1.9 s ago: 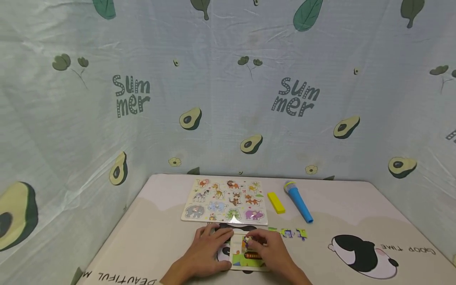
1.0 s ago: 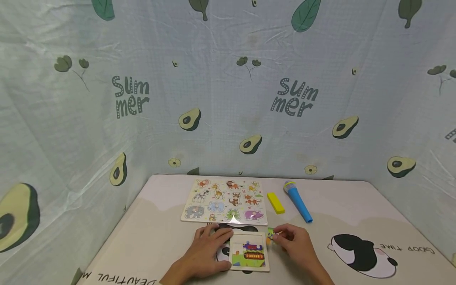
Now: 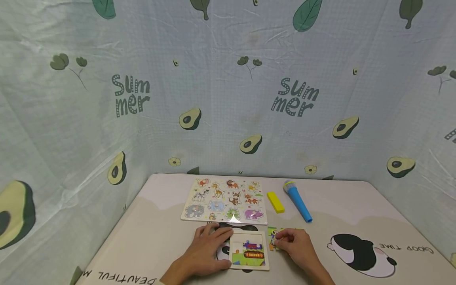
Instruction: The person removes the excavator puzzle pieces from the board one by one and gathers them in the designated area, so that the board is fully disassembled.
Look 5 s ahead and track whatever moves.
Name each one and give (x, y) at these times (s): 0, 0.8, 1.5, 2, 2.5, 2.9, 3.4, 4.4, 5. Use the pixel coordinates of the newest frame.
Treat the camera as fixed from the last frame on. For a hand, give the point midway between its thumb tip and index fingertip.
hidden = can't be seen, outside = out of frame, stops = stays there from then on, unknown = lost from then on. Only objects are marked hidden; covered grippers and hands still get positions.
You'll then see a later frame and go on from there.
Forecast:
right hand: (272, 240) (274, 243) (274, 242) (269, 238) (255, 242) (245, 247) stops

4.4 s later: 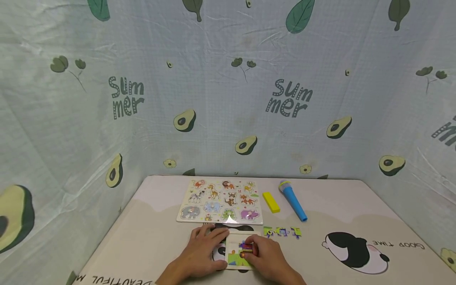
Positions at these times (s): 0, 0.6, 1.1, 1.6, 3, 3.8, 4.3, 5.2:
purple and red center puzzle piece: (244, 248) (245, 247) (244, 246) (247, 243) (281, 237) (284, 243) stops
right hand: (239, 249) (240, 248) (241, 248) (244, 244) (281, 232) (282, 239) (283, 241) (283, 242)

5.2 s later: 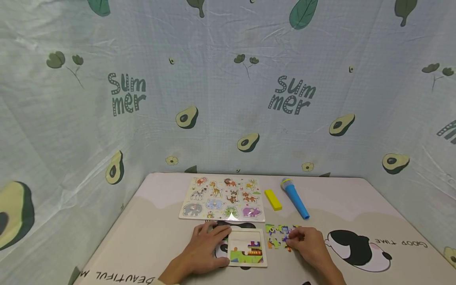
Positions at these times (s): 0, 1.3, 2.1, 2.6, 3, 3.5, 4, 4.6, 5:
purple striped edge puzzle piece: (255, 246) (255, 246) (255, 246) (255, 246) (255, 245) (256, 243) (267, 237) (286, 234) (296, 234)
right hand: (285, 240) (252, 247) (252, 248) (253, 246) (254, 247) (255, 244) (266, 233) (285, 227) (296, 228)

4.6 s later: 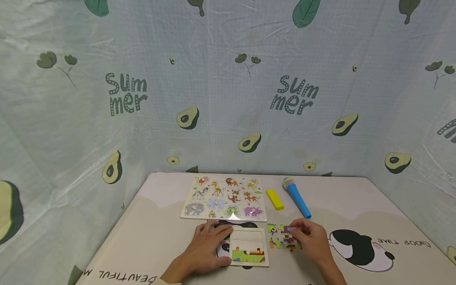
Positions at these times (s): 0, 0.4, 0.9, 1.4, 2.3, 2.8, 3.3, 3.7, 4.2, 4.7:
purple striped edge puzzle piece: (288, 234) (299, 234) (302, 238) (301, 241) stops
right hand: (287, 226) (298, 228) (301, 233) (301, 237) (303, 240) (298, 233) (264, 239) (244, 247) (235, 256) (236, 256)

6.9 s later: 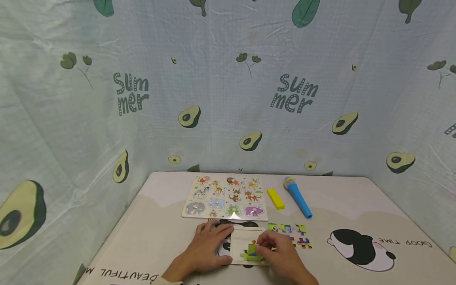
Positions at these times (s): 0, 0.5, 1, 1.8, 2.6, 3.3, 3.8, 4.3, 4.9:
green and blue corner puzzle piece: (252, 248) (259, 244) (269, 245) (277, 252) (277, 255) stops
right hand: (252, 246) (258, 241) (268, 240) (276, 247) (276, 252) (276, 253) (277, 255) (278, 255) (275, 246)

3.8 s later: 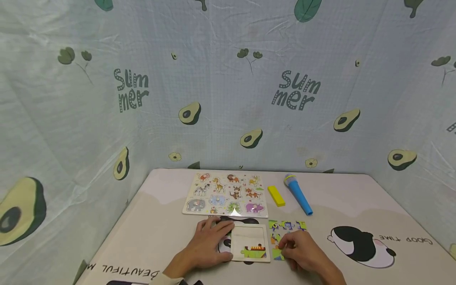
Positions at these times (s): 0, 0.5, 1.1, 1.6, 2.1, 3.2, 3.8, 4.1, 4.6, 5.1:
green puzzle piece with excavator track: (249, 253) (249, 253) (249, 253) (249, 253) (249, 252) (249, 253) (257, 247) (266, 246) (280, 246) (287, 246)
right hand: (278, 252) (279, 252) (276, 244) (253, 248) (246, 253) (248, 250) (257, 244) (265, 241) (277, 239) (284, 242)

